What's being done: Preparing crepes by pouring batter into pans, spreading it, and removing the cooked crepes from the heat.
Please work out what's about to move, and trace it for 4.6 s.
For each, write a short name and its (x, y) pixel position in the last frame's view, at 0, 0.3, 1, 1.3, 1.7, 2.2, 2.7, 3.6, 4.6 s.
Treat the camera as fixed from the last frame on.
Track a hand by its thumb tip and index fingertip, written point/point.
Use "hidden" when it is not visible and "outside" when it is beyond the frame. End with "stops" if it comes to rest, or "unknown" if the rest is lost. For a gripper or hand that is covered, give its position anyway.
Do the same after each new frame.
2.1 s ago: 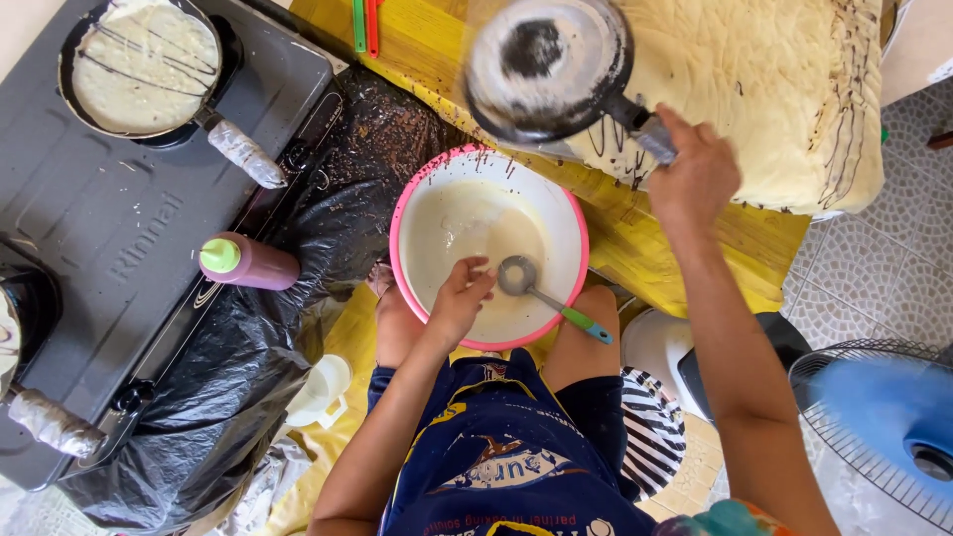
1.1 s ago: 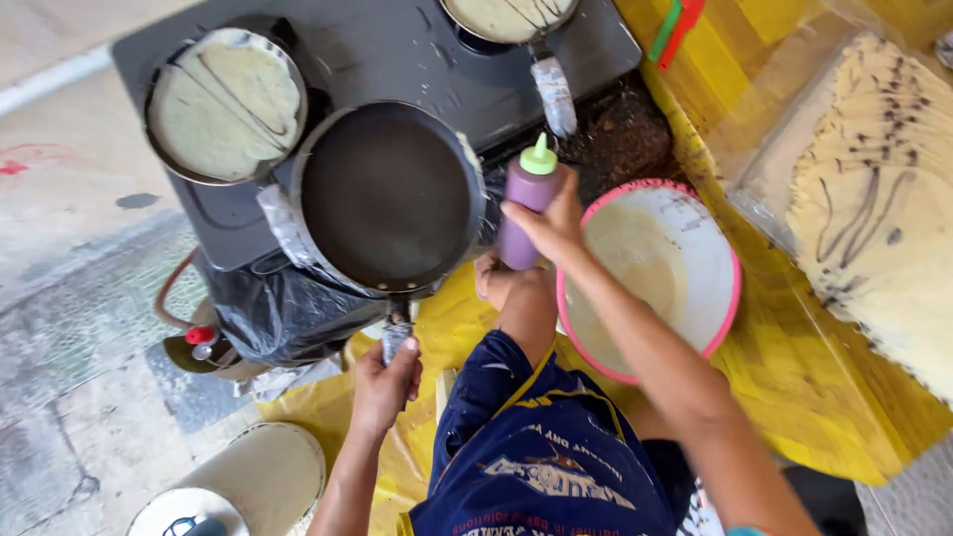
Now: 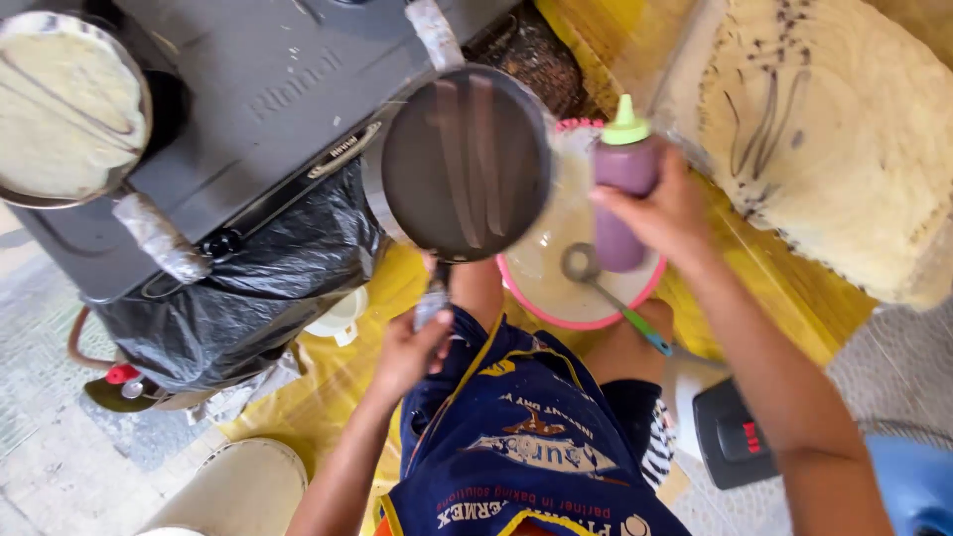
black frying pan with wrapped handle: (465, 164) (218, 139) (623, 259) (653, 271) (602, 230) (551, 230) (564, 228) (594, 207) (641, 237)
purple squeeze bottle with green cap: (624, 194) (401, 147) (432, 166) stops
metal ladle with green handle: (610, 296) (610, 296) (610, 296) (610, 296) (638, 313) (641, 279) (642, 304) (684, 264) (689, 262)
left hand: (444, 314)/(443, 333) (312, 333)/(321, 348) (531, 371)/(518, 382) (570, 353)/(553, 376) (543, 328)/(528, 353) (507, 332)/(489, 362) (510, 313)/(475, 322) (545, 271)/(528, 292) (584, 276)/(570, 304)
right hand: (591, 196)/(642, 150) (374, 174)/(409, 122) (774, 418)/(773, 414) (635, 467)/(636, 464) (684, 340)/(680, 336) (666, 308)/(665, 307) (692, 353)/(690, 330) (737, 348)/(742, 313) (732, 347)/(745, 317)

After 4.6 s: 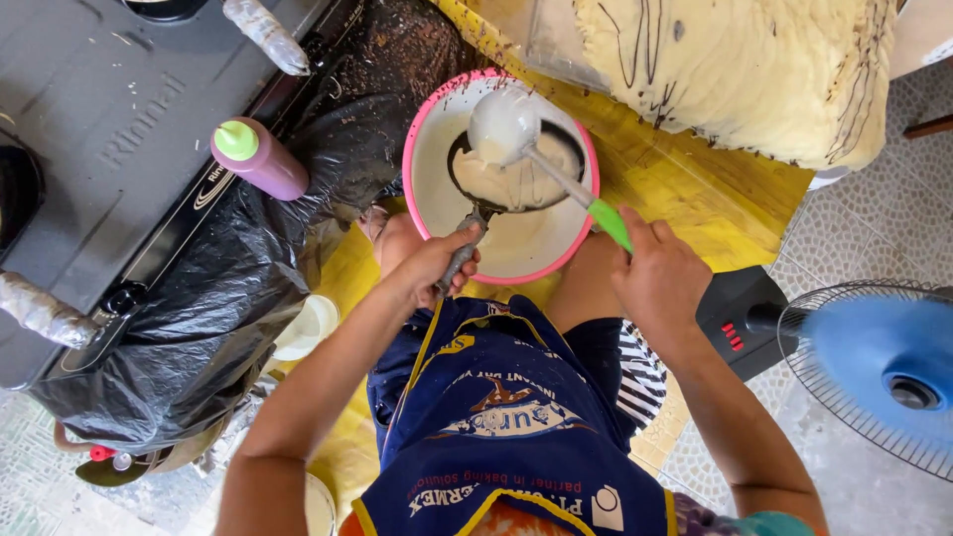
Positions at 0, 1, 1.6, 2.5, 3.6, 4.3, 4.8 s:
black frying pan with wrapped handle: (515, 165) (525, 184) (505, 195) (513, 172) outside outside outside
black frying pan with wrapped handle: outside outside outside outside (507, 101) (688, 62) (486, 7)
metal ladle with green handle: (557, 174) (623, 178) (551, 254) stops
crepe with chocolate stripes: outside outside outside outside (498, 101) (594, 72) (678, 46)
crepe with chocolate stripes: hidden hidden hidden (491, 178) outside hidden hidden
left hand: (472, 224)/(472, 256) (478, 267)/(456, 288) (426, 263)/(423, 270) (325, 243)/(326, 259) outside/(71, 301) (330, 304)/(325, 310) (535, 244)/(490, 177)
right hand: (625, 245)/(626, 211) (661, 256)/(676, 229) (577, 259)/(585, 259) (99, 305)/(137, 289) (600, 242)/(551, 229) (708, 198)/(743, 151) (569, 174)/(533, 191)

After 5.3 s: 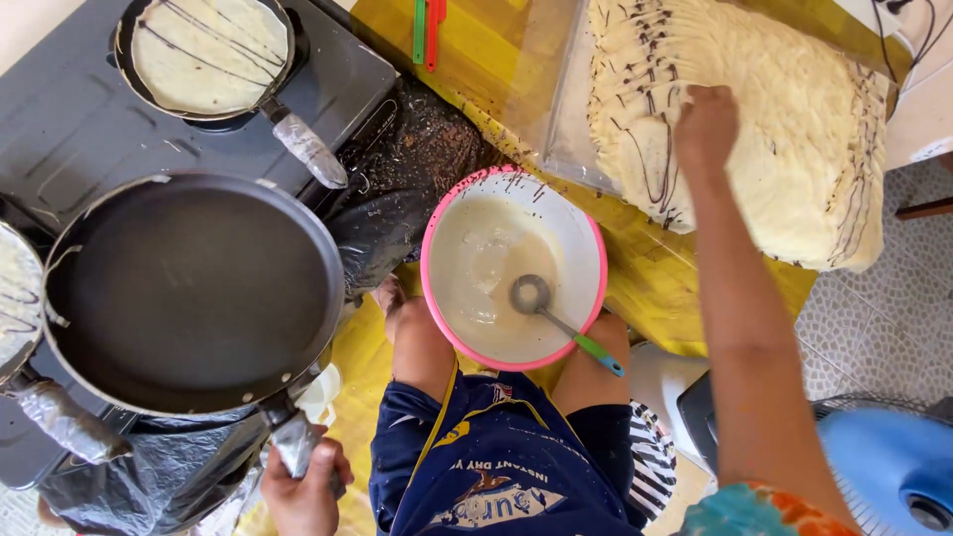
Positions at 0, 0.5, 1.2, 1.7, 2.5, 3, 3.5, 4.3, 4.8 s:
black frying pan with wrapped handle: (194, 293) (124, 318) (87, 376) (510, 296) (236, 288) (258, 286) (414, 281) (464, 246) (483, 250)
purple squeeze bottle with green cap: (285, 260) (285, 260) (264, 250) (549, 285) (408, 249) (340, 249) (281, 249) stops
metal ladle with green handle: (560, 322) (560, 322) (560, 322) (560, 322) (560, 322) (524, 299) (574, 270) (575, 328) (549, 315)
crepe with chocolate stripes: (667, 156) (673, 164) (648, 164) stops
left hand: (328, 442)/(317, 433) (279, 449)/(279, 443) (254, 488)/(259, 490) (484, 412)/(468, 428) (329, 439)/(327, 453) (341, 458)/(332, 452) (425, 428)/(414, 447) (423, 355)/(390, 367) (440, 332)/(431, 356)
right hand: (689, 107)/(688, 93) (699, 116)/(699, 116) (245, 275)/(265, 211) (556, 312)/(559, 269) (381, 276)/(402, 202) (521, 283)/(526, 268) (598, 292)/(593, 276) (633, 355)/(626, 330) (626, 355)/(611, 322)

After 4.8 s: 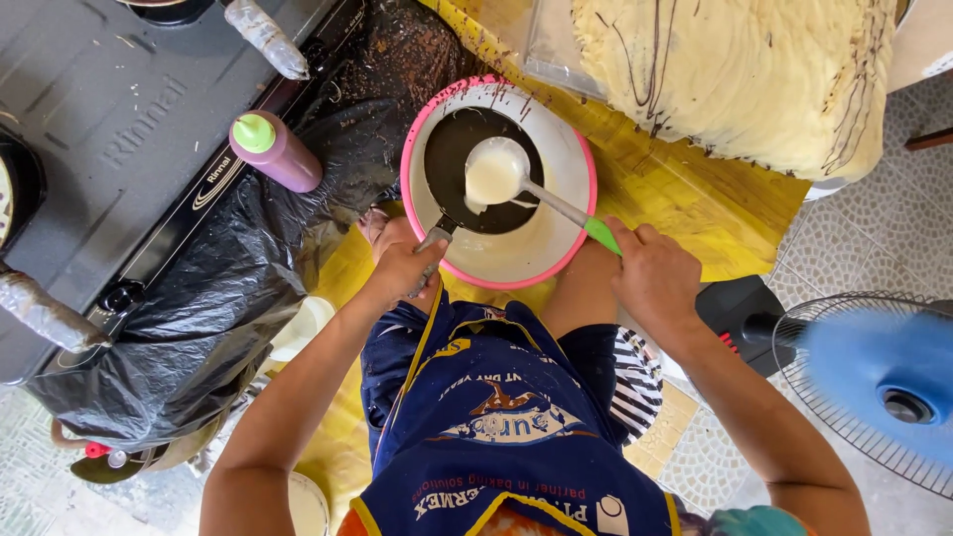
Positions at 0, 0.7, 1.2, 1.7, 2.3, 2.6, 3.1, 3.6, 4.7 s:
black frying pan with wrapped handle: (482, 170) (459, 136) (515, 188) (518, 176) (499, 172) (491, 182) (467, 168) outside outside
metal ladle with green handle: (548, 198) (542, 156) (556, 184) (597, 169) (557, 245) (540, 254) (547, 249) (553, 244) (553, 244)
left hand: (439, 245)/(431, 270) (457, 255)/(461, 270) (482, 240)/(471, 267) (471, 269)/(458, 288) (432, 248)/(405, 257) (402, 237)/(406, 241) (449, 254)/(428, 268) (274, 46)/(297, 74) (408, 223)/(459, 240)
right hand: (627, 254)/(612, 222) (618, 230)/(609, 187) (608, 253)/(613, 222) (637, 252)/(648, 219) (590, 271)/(586, 254) (562, 272)/(574, 260) (261, 18)/(292, 20) outside (712, 57)/(726, 2)

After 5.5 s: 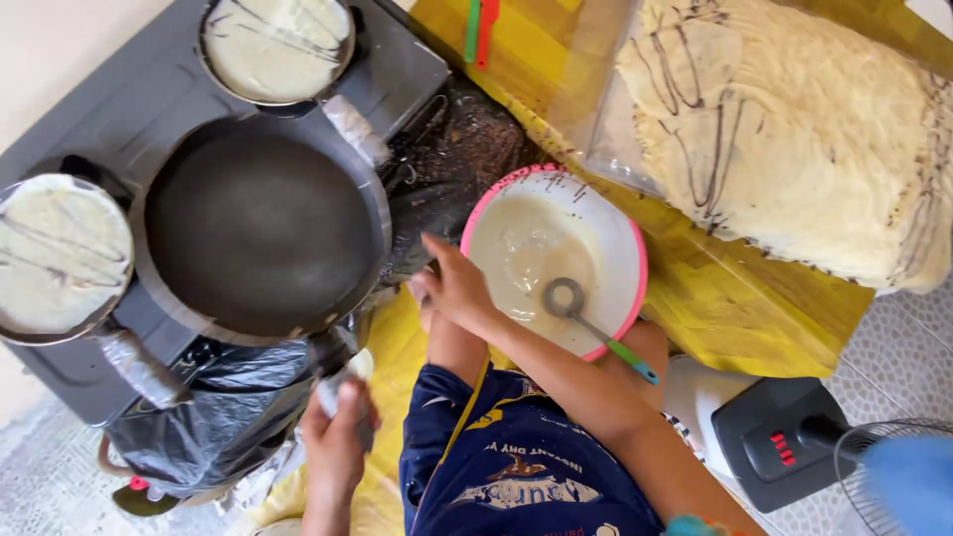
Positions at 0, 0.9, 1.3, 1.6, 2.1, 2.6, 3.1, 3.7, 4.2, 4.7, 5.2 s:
black frying pan with wrapped handle: (264, 228) (566, 284) (562, 276) (455, 246) (148, 322) (465, 261) (476, 269) (522, 244) (509, 224) (512, 204) (572, 264)
purple squeeze bottle with green cap: hidden (631, 287) (682, 341) (604, 232) (348, 223) stops
metal ladle with green handle: (594, 328) (594, 328) (594, 328) (594, 328) (594, 328) (604, 302) (604, 303) (622, 297) (617, 252) (604, 265) (620, 264)
left hand: (350, 387)/(358, 383) (533, 383)/(518, 396) (538, 377)/(521, 395) (457, 383)/(455, 388) (334, 447)/(328, 443) (465, 387)/(454, 413) (460, 378)/(452, 408) (482, 317)/(463, 341) (481, 294)/(478, 317) (506, 325)/(511, 338) (526, 313)/(516, 341)
right hand: (427, 275)/(427, 238) (618, 309)/(632, 259) (659, 357)/(670, 304) (585, 250)/(609, 185) (353, 264)/(387, 192) (638, 316)/(643, 320) (624, 322)/(634, 320) (697, 346)/(687, 314) (689, 311)/(677, 277) (701, 335)/(675, 301) (682, 338)/(682, 299)

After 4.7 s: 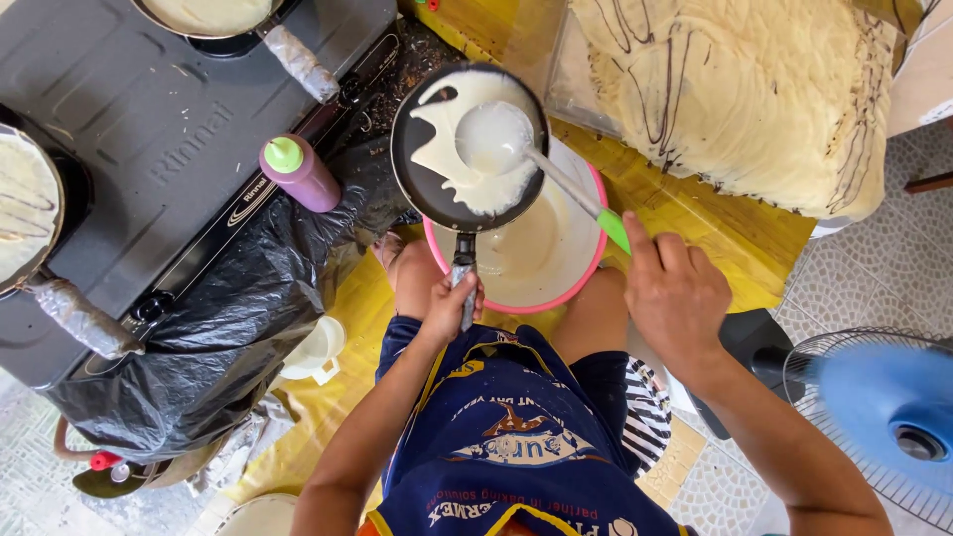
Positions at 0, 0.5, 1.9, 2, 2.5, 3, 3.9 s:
black frying pan with wrapped handle: (15, 204) (15, 204) (15, 204) (15, 204) (15, 204) outside outside
black frying pan with wrapped handle: (469, 146) (531, 201) (530, 200) (515, 205) (513, 190) (340, 122) outside
metal ladle with green handle: (554, 177) (577, 187) (557, 268) (555, 273) (551, 263) stops
crepe with chocolate stripes: (15, 204) (15, 204) (15, 204) (15, 204) (15, 204) outside outside
left hand: (471, 271)/(478, 286) (489, 254)/(482, 285) (437, 265)/(436, 273) (432, 256)/(434, 265) (385, 259)/(393, 268) (298, 276)/(301, 292) outside/(82, 322)
right hand: (653, 247)/(627, 214) (639, 262)/(638, 222) (586, 290)/(590, 286) (580, 300)/(592, 290) (310, 303)/(285, 279) (13, 282)/(27, 297) (640, 158)/(642, 142)

